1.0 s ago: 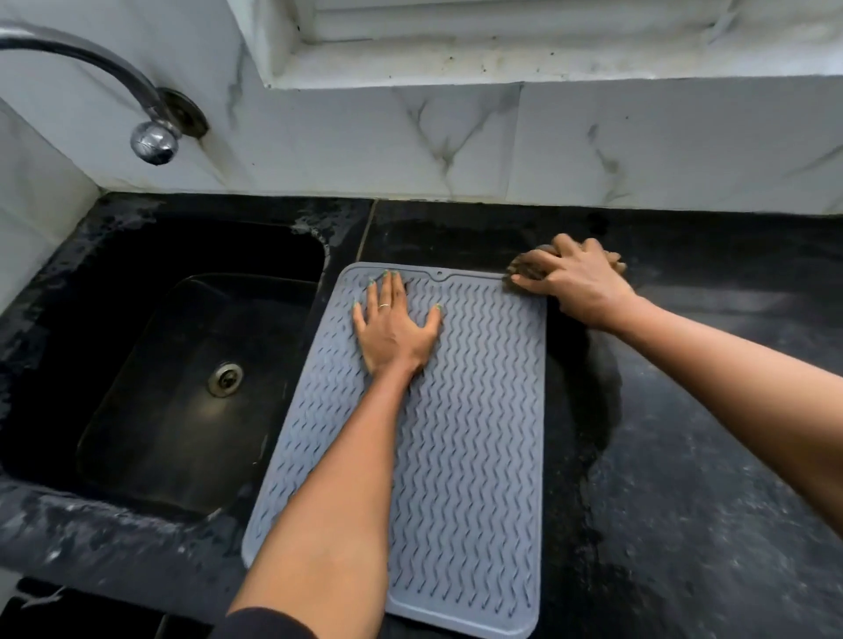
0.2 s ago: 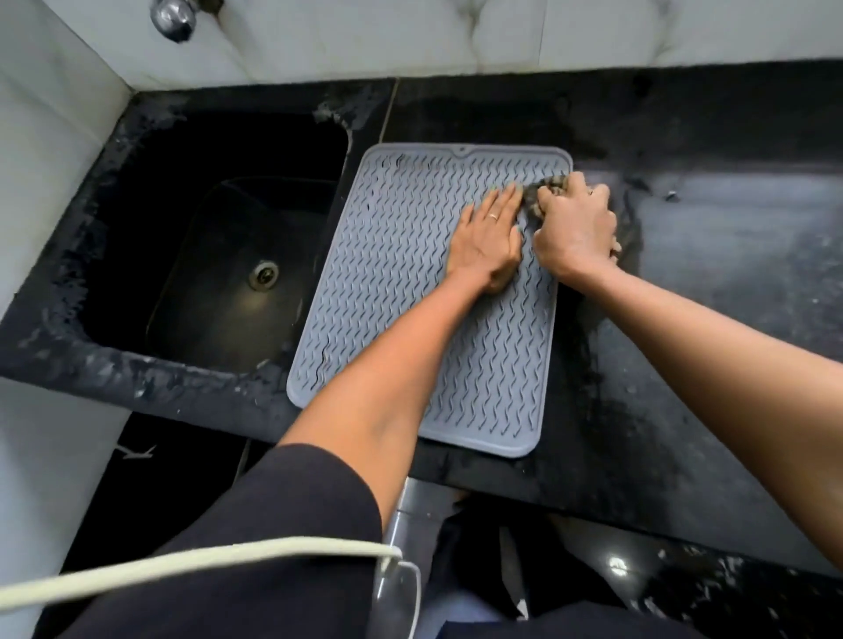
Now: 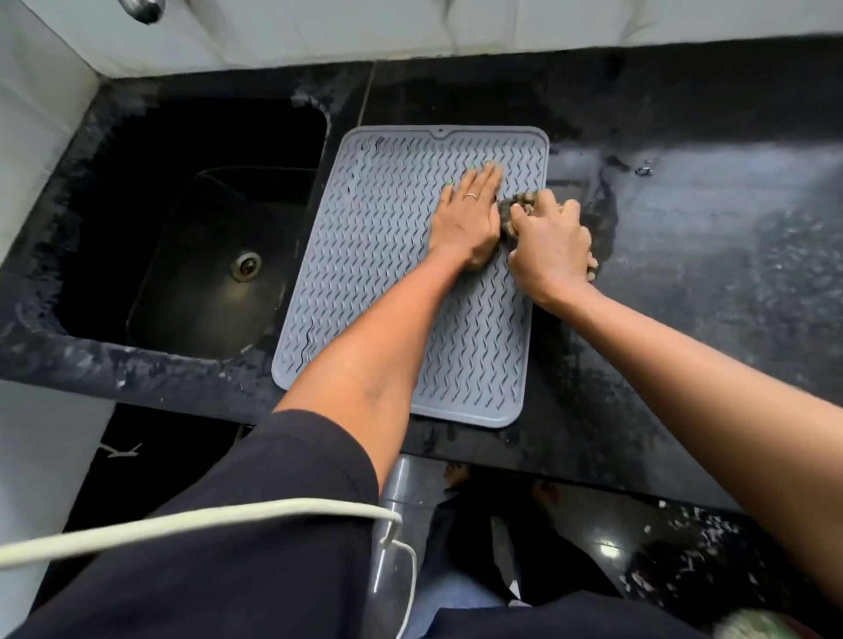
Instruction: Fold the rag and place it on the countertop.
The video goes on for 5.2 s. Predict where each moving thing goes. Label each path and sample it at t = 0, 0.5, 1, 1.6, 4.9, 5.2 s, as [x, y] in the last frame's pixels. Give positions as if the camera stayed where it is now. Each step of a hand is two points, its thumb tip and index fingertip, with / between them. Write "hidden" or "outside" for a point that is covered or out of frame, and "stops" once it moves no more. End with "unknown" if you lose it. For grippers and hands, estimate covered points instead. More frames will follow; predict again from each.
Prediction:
brown striped rag: [529, 217] [519, 345] [475, 361] [309, 358] [325, 189] [366, 105]
left hand: [491, 205]/[492, 166] [493, 207]/[494, 168] [515, 300]/[499, 223] [338, 237]/[355, 250] [407, 197]/[373, 182] [411, 192]/[368, 169]
right hand: [531, 239]/[526, 220] [515, 378]/[510, 347] [479, 383]/[482, 369] [332, 365]/[300, 347] [337, 209]/[330, 201] [366, 115]/[377, 111]

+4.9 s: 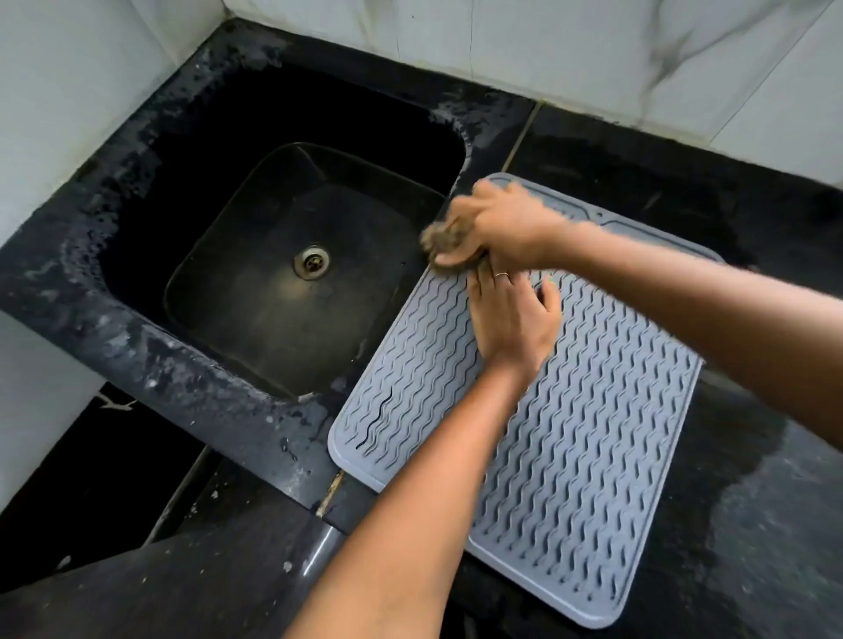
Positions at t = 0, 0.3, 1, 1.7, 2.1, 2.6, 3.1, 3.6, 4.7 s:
brown striped rag: [450, 242] [524, 158] [609, 221] outside hidden outside outside outside outside
left hand: [537, 281]/[501, 246] [546, 278]/[502, 232] [532, 205]/[570, 219] outside/[762, 9] unknown
right hand: [458, 271]/[450, 255] [521, 170]/[531, 168] [625, 214]/[570, 151] outside unknown

